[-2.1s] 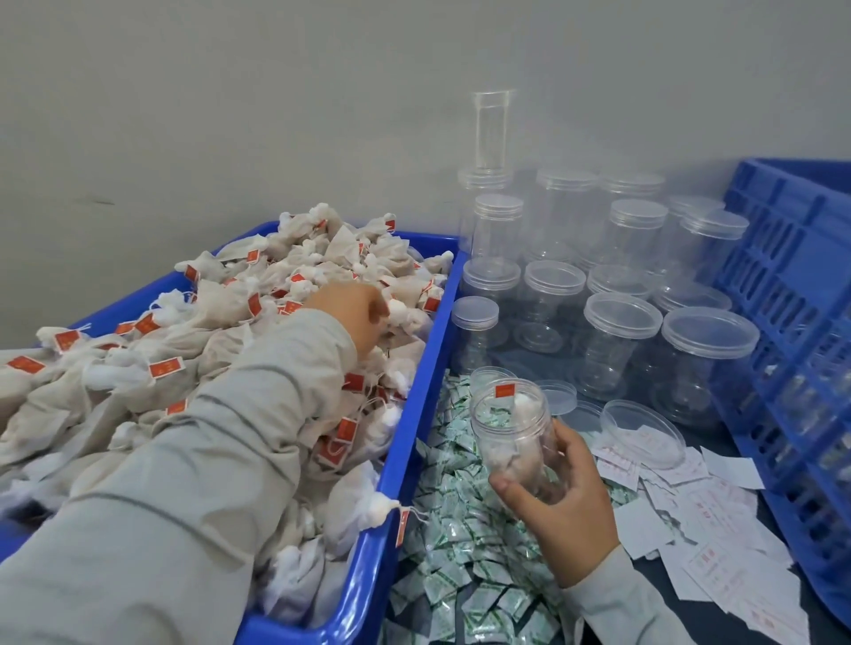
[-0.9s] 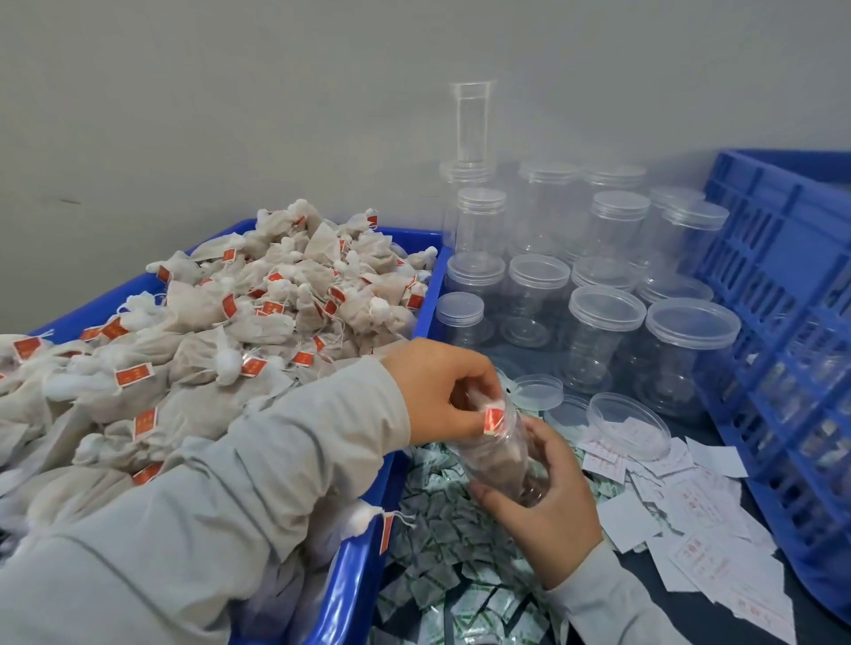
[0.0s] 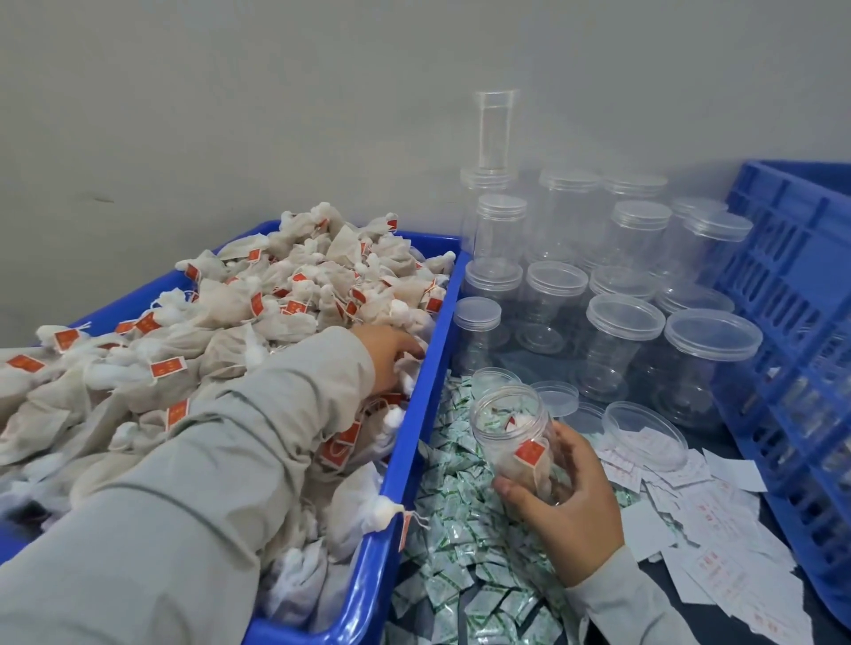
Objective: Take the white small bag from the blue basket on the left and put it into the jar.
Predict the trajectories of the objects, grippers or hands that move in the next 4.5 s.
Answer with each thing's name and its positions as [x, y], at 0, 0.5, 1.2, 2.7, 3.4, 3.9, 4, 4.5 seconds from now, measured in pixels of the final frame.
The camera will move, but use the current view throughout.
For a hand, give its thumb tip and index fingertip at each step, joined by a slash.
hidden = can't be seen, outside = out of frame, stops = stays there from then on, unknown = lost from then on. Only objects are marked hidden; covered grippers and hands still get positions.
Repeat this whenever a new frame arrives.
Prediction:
clear plastic jar: [517, 446] [508, 447] [519, 450] [527, 440] [512, 447] [519, 447] [519, 447] [536, 457]
small white bag: [407, 368] [408, 351] [514, 413] [527, 443] [516, 451] hidden hidden hidden
small white bag: hidden hidden hidden hidden [446, 328] [508, 408] [507, 408] [532, 440]
left hand: [394, 363]/[429, 348] [396, 338]/[403, 332] [510, 416]/[513, 405] [380, 354]/[376, 340] [442, 312]/[451, 312] [496, 411]/[517, 393] [488, 397]/[523, 388] [490, 415]/[536, 431]

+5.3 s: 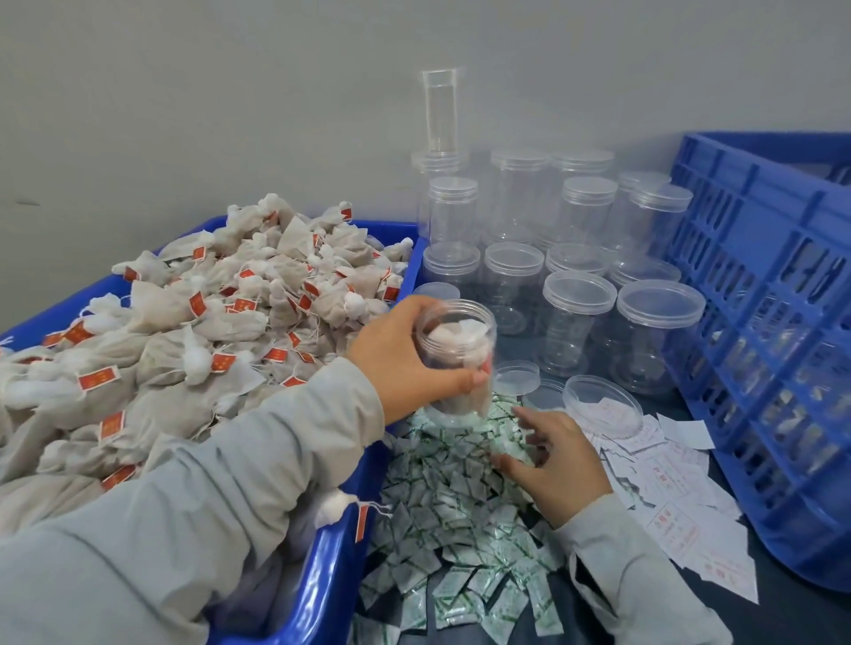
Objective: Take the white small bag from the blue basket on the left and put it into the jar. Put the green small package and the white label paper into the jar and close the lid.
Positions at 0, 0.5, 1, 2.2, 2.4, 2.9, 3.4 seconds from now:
clear plastic jar: [457, 362] [460, 375] [463, 382] [467, 390] stops
small white bag: [459, 339] [462, 357] [465, 366] [467, 380] [468, 382] [468, 389] hidden
small green packet: hidden [469, 495] [471, 477] [474, 378] [474, 380] [477, 385] hidden
white label paper: [616, 493] [616, 493] [616, 493] [616, 493] [602, 501] [543, 367] [472, 386]
left hand: [488, 382]/[462, 312] [488, 400]/[466, 327] [486, 412]/[465, 329] [488, 426]/[475, 344] [486, 429]/[472, 344] [490, 433]/[479, 354] [465, 424]/[473, 357]
right hand: [485, 453]/[504, 401] [439, 499]/[444, 477] [457, 472]/[446, 438] [612, 500]/[617, 475] [583, 493]/[597, 471] [530, 365]/[520, 355] [452, 415]/[456, 381]

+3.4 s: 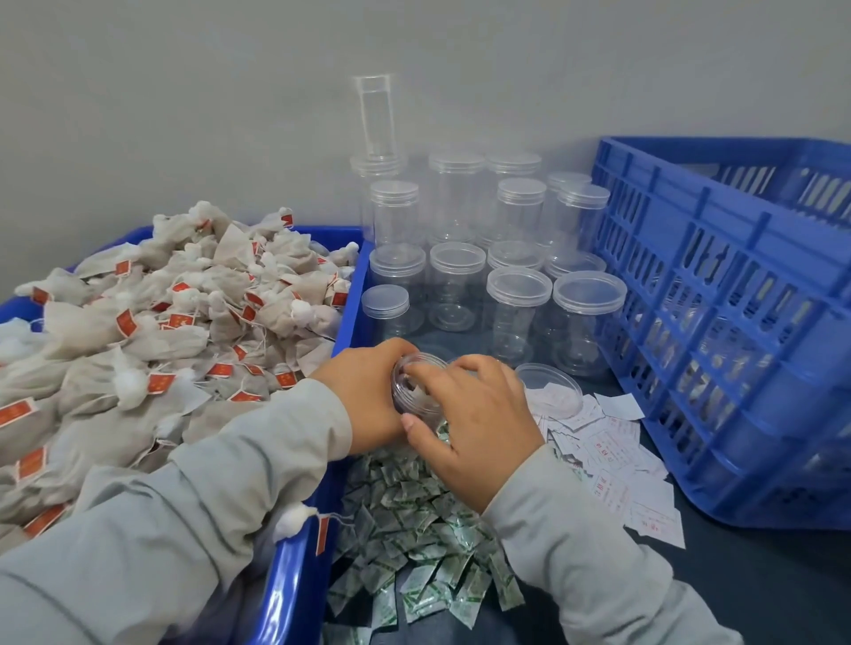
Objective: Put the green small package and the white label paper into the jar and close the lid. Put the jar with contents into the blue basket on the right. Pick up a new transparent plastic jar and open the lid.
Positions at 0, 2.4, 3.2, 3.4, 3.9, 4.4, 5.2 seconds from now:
clear plastic jar: [519, 219] [519, 219] [519, 219] [519, 219] [519, 219] [518, 219] [433, 362]
clear jar lid: [521, 189] [521, 189] [521, 189] [521, 189] [521, 189] [516, 190] [471, 316]

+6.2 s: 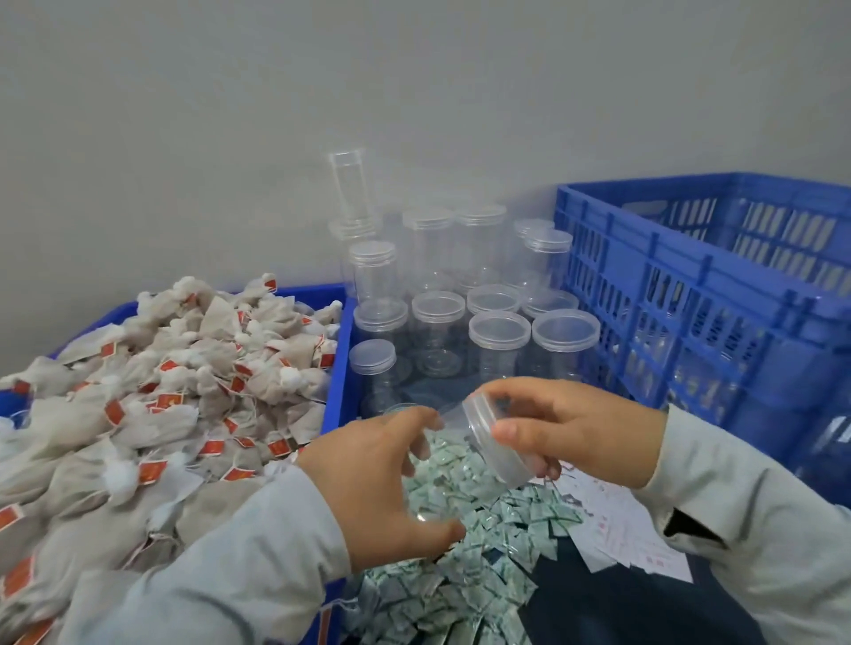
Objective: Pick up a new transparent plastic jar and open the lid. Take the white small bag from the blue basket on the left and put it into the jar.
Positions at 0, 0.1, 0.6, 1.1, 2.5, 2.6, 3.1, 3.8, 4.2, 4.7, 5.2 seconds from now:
clear plastic jar: [452, 463] [452, 470] [446, 502] [429, 432] [426, 452] [424, 452] [415, 468] [425, 457] [424, 457] [426, 456] [436, 465]
clear jar lid: [497, 439] [498, 449] [546, 405] [582, 433] stops
small white bag: hidden hidden hidden hidden [264, 368] [265, 366] [398, 425] [417, 455] [415, 456] [416, 456] [433, 480]
small white bag: hidden hidden hidden hidden hidden hidden hidden hidden [301, 385] [298, 366] [414, 412]
left hand: [476, 532]/[462, 410] [471, 547]/[461, 426] [445, 518]/[472, 534] [448, 468]/[451, 435] [252, 353]/[245, 337] [251, 329]/[247, 322] [382, 401]/[382, 395] [316, 363]/[324, 365] [293, 405]/[303, 376] [274, 330]/[289, 336] [379, 387]/[382, 396]
right hand: [483, 433]/[451, 405] [499, 477]/[455, 405] [554, 423]/[528, 382] [563, 442]/[608, 396] [393, 494]/[422, 429] [391, 498]/[422, 428] [383, 512]/[414, 430] [399, 501]/[432, 431] [392, 505]/[430, 430] [394, 503]/[430, 432] [393, 507]/[425, 426]

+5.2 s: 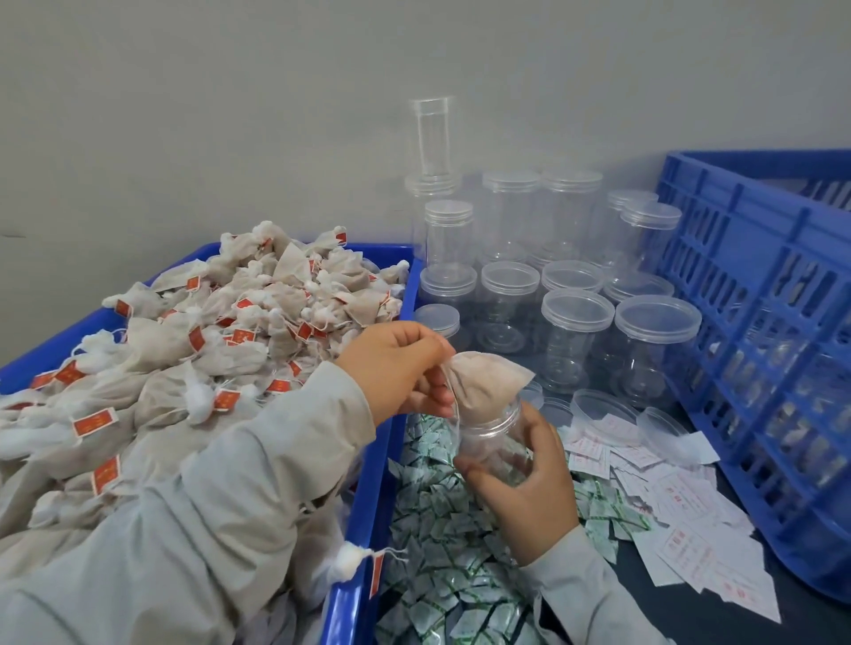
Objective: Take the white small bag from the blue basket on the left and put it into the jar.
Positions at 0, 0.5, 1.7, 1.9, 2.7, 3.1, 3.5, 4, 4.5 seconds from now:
small white bag: [484, 382] [490, 405] [489, 443] [488, 443] [487, 459] [506, 455] [502, 450] [490, 453] hidden
small white bag: hidden hidden hidden [365, 366] [472, 417] [500, 425] [498, 408] [484, 413] [488, 445]
small white bag: hidden hidden hidden hidden hidden hidden hidden [364, 350] [460, 372]
left hand: [448, 350]/[452, 360] [477, 402]/[490, 399] [364, 378]/[380, 359] [365, 373]/[357, 368] [477, 390]/[473, 393] [455, 424]/[510, 407] [326, 332]/[344, 318] [355, 352]/[352, 349] [447, 348]/[449, 341]
right hand: [449, 475]/[489, 399] [449, 466]/[492, 402] [446, 467]/[500, 402] [447, 469]/[496, 405] [440, 473]/[484, 402] [448, 465]/[506, 400] [455, 460]/[508, 397] [449, 465]/[500, 401] [448, 470]/[492, 402]

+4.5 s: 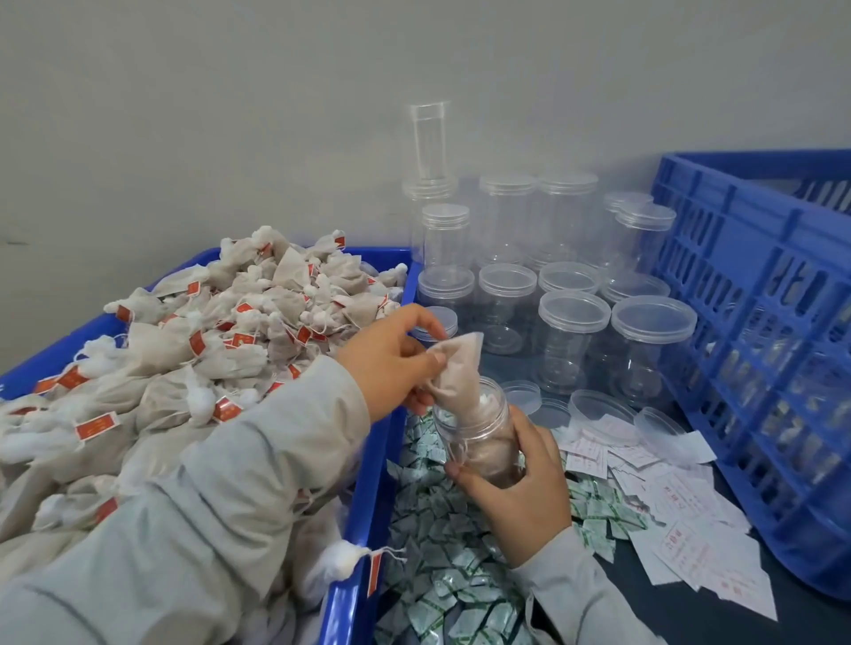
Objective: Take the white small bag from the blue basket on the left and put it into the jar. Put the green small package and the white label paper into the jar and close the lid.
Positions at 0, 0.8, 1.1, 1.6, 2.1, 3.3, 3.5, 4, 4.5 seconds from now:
clear plastic jar: [480, 436] [482, 440] [490, 432] [445, 370] [453, 388] [463, 427] stops
small white bag: [456, 374] [475, 412] [486, 400] [441, 343] [453, 367] [470, 395] [470, 397] stops
small green packet: hidden hidden hidden [502, 473] [517, 429] hidden hidden hidden hidden
left hand: [443, 350]/[446, 343] [466, 395]/[476, 394] [510, 438]/[495, 411] [468, 378]/[443, 331] [464, 406]/[454, 352] [478, 434]/[475, 371] [480, 437]/[476, 373] [480, 437]/[475, 375] [481, 442]/[476, 380]
right hand: [446, 471]/[489, 403] [444, 475]/[492, 397] [461, 473]/[488, 406] [493, 472]/[488, 448] [523, 430]/[519, 424] [627, 485]/[632, 456] [625, 460]/[627, 451] [647, 451]/[646, 487] [597, 458]/[588, 437]

